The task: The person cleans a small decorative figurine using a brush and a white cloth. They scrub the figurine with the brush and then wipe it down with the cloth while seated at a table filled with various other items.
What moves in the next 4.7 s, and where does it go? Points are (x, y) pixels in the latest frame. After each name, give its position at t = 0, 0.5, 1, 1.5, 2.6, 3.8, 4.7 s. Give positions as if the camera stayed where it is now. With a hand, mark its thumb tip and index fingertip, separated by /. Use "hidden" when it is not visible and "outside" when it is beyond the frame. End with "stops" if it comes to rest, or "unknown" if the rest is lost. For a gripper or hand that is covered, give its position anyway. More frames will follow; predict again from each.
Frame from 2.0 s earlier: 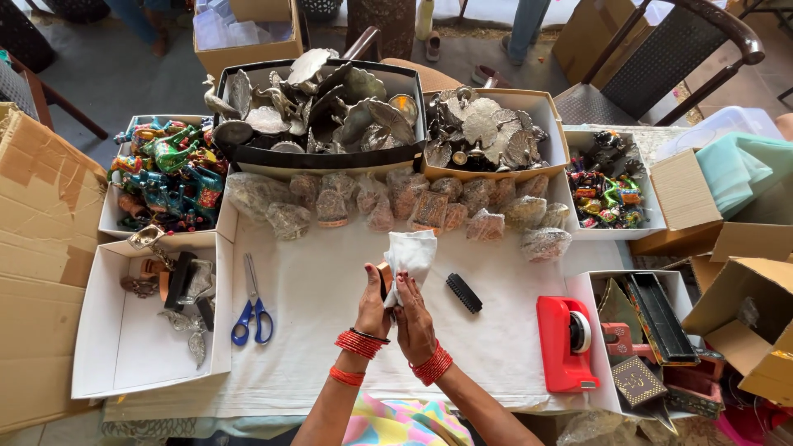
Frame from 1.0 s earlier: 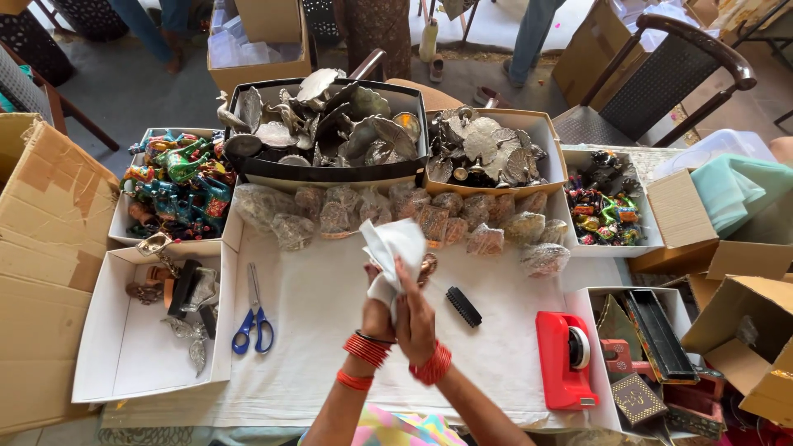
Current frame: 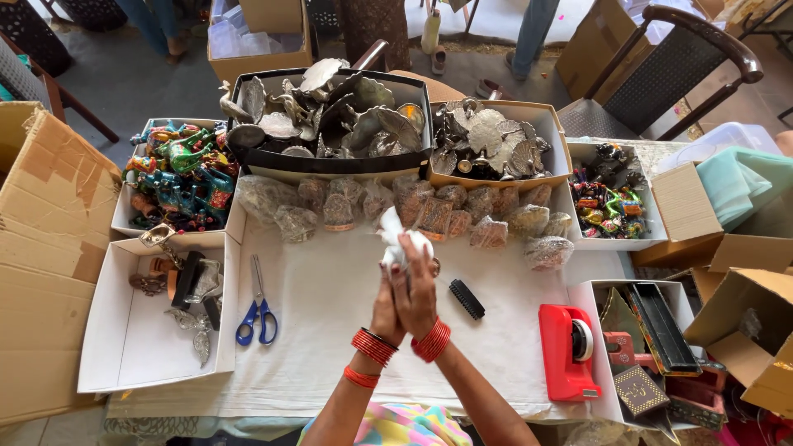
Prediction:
small copper figurine: (424, 266) (423, 262) (380, 269) (394, 277) (394, 271) (401, 273) (403, 271)
white cloth: (401, 243) (391, 233) (442, 260) (401, 242) (409, 240) (411, 236) (414, 234)
left hand: (379, 269)/(411, 259) (380, 269)/(403, 258) (355, 257)/(371, 236) (385, 269)/(402, 254) (389, 272)/(395, 256) (399, 275)/(405, 254) (386, 268)/(401, 249)
right hand: (399, 266)/(404, 238) (401, 264)/(400, 236) (467, 275)/(471, 257) (414, 259)/(413, 235) (407, 270)/(409, 249) (426, 259)/(424, 237) (423, 257)/(423, 233)

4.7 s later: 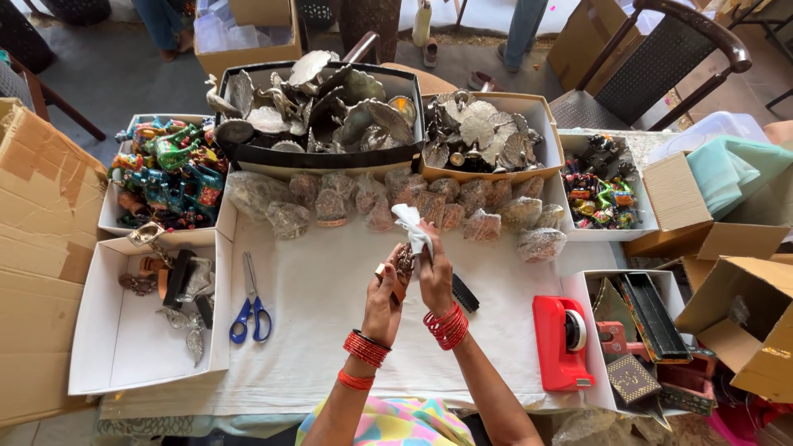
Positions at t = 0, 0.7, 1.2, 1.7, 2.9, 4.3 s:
small copper figurine: (401, 266) (379, 266) (377, 265) (379, 270) (389, 270) (401, 268)
white cloth: (413, 229) (398, 243) (400, 241) (401, 244) (405, 244) (412, 243)
left hand: (384, 264)/(400, 245) (363, 251)/(385, 240) (365, 252)/(391, 241) (362, 256)/(388, 241) (368, 258)/(394, 242) (368, 263)/(396, 245)
right hand: (422, 252)/(421, 228) (398, 286)/(389, 265) (396, 281)/(388, 260) (398, 285)/(386, 263) (407, 269)/(396, 253) (427, 262)/(416, 237)

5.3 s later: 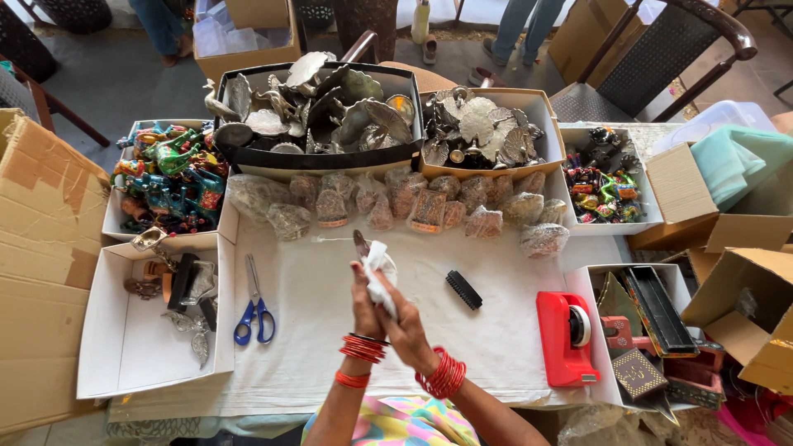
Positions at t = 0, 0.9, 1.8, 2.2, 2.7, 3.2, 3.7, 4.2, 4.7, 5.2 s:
small copper figurine: (364, 253) (398, 271) (390, 270) (389, 272) (392, 273) (386, 267) (386, 266) (380, 267) (380, 264) (374, 265)
white cloth: (380, 273) (401, 228) (431, 252) (456, 264) (429, 280) (395, 302) (401, 305) (401, 297) (399, 294) (396, 301)
left hand: (355, 268)/(381, 258) (381, 274)/(400, 261) (360, 263)/(403, 250) (361, 265)/(403, 255) (371, 270)/(400, 257) (367, 268)/(395, 259) (363, 270)/(389, 254) (359, 270)/(382, 252) stops
right hand: (384, 303)/(381, 269) (403, 238)/(406, 210) (453, 235)/(439, 229) (462, 264)/(464, 251) (426, 283)/(430, 274) (396, 315)/(391, 302) (392, 314)/(399, 298) (394, 310)/(391, 295) (395, 303)/(394, 290) (390, 311)/(390, 298)

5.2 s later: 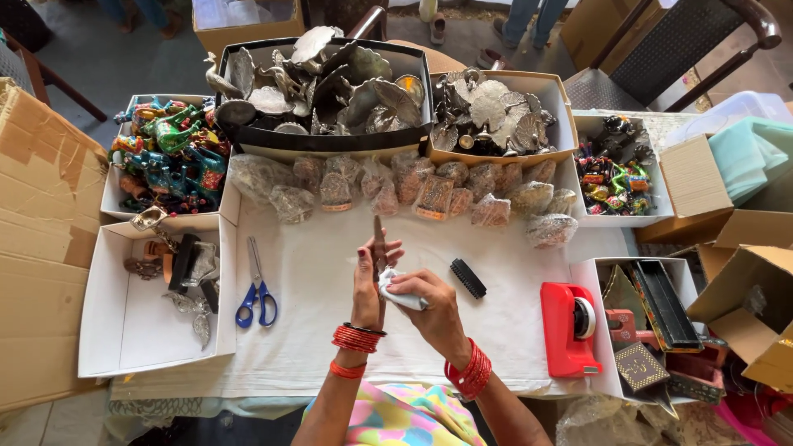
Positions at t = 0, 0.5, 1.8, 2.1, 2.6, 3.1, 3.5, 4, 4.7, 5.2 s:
white cloth: (400, 290) (400, 285) (426, 263) (406, 280) (390, 299) (414, 266) (408, 276) (407, 292) (412, 267) (407, 272)
left hand: (362, 252)/(385, 234) (374, 246)/(387, 227) (362, 251)/(380, 232) (357, 250)/(377, 230) (352, 250)/(385, 232) (351, 250)/(390, 233) (352, 252)/(390, 237) (351, 253)/(369, 237) (371, 257)/(382, 244) (375, 256)/(394, 243)
right hand: (394, 300)/(394, 287) (394, 295)/(393, 283) (422, 272)/(421, 259) (408, 286)/(413, 268) (407, 319)/(385, 291) (421, 291)/(404, 266) (400, 308)/(384, 288) (414, 304)/(430, 272) (413, 312)/(406, 272) (408, 307)/(409, 271)

